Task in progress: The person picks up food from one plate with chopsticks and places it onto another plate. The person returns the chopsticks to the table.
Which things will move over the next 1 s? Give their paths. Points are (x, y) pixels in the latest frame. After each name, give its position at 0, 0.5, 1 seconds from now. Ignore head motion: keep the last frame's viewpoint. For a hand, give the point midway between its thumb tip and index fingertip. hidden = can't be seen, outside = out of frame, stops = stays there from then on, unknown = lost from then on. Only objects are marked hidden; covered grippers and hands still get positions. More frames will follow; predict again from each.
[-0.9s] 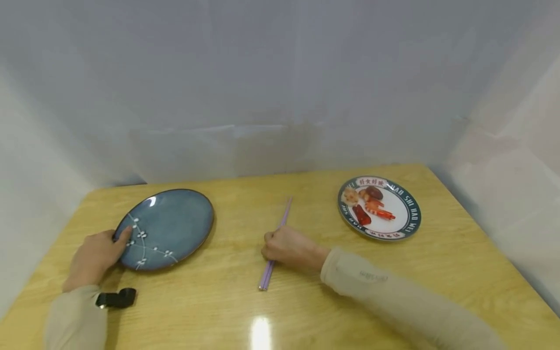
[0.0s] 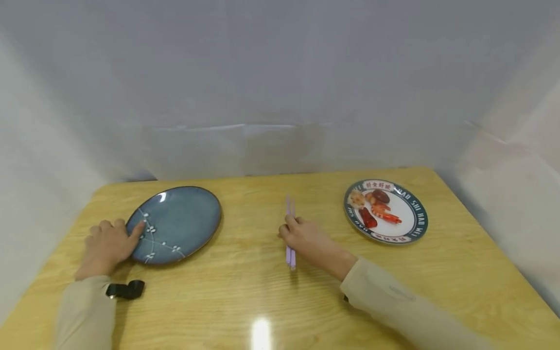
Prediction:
pair of purple chopsticks: (291, 231) (315, 228) (343, 210)
right hand: (277, 231) (294, 219) (318, 204)

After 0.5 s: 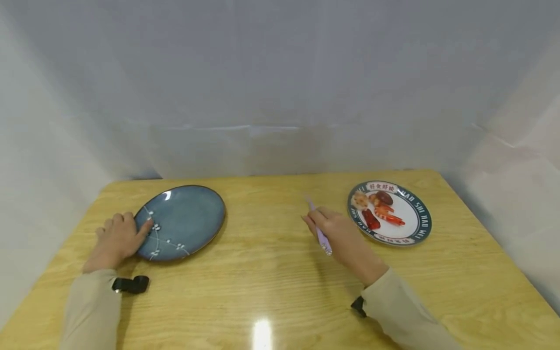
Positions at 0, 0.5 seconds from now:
pair of purple chopsticks: (318, 227) (347, 211)
right hand: (298, 219) (321, 204)

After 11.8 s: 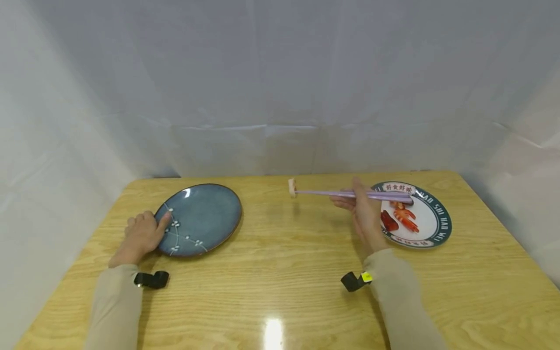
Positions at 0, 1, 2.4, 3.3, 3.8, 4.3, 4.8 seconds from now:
pair of purple chopsticks: hidden (336, 192) (312, 192) (294, 195) (285, 197) (277, 199) (261, 202)
pale lotus root slice: hidden (275, 191) (254, 196) (237, 202) (230, 207) (223, 211) (208, 216)

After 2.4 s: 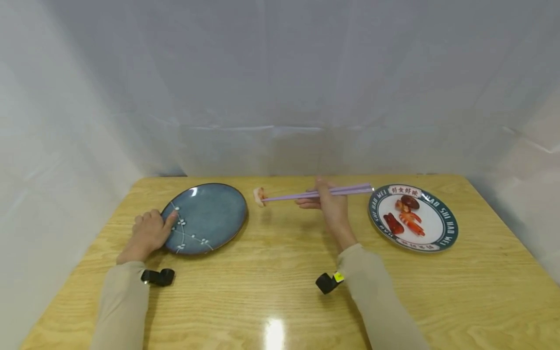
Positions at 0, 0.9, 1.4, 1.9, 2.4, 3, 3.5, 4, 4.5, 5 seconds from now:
pair of purple chopsticks: (318, 193) (300, 195) (291, 198) (282, 199) (266, 202) (248, 212) (243, 214) (239, 216) (234, 215) (233, 215)
pale lotus root slice: (260, 196) (243, 202) (237, 207) (230, 210) (215, 215) (200, 227) (197, 230) (196, 232) stops
right hand: (303, 182) (285, 184) (276, 187) (268, 188) (253, 192) (234, 201) (228, 204) (223, 210) (217, 210) (216, 211)

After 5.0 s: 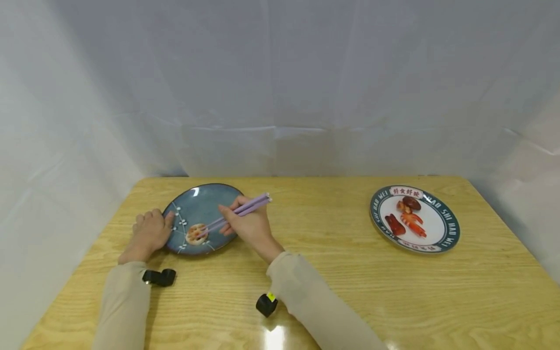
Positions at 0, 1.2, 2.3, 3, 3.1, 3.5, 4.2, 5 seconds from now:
pair of purple chopsticks: (235, 215) (242, 214) (274, 207) (291, 205) (295, 204) (309, 202) (337, 202) (364, 201)
right hand: (218, 211) (227, 209) (258, 199) (276, 195) (280, 195) (292, 193) (319, 192) (346, 189)

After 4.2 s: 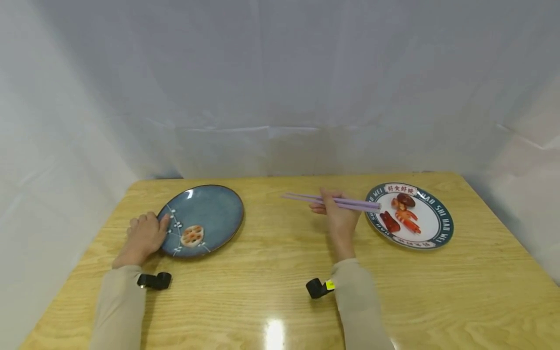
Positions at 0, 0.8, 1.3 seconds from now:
pair of purple chopsticks: (332, 201) (358, 199) (375, 198)
right hand: (314, 191) (340, 188) (353, 184)

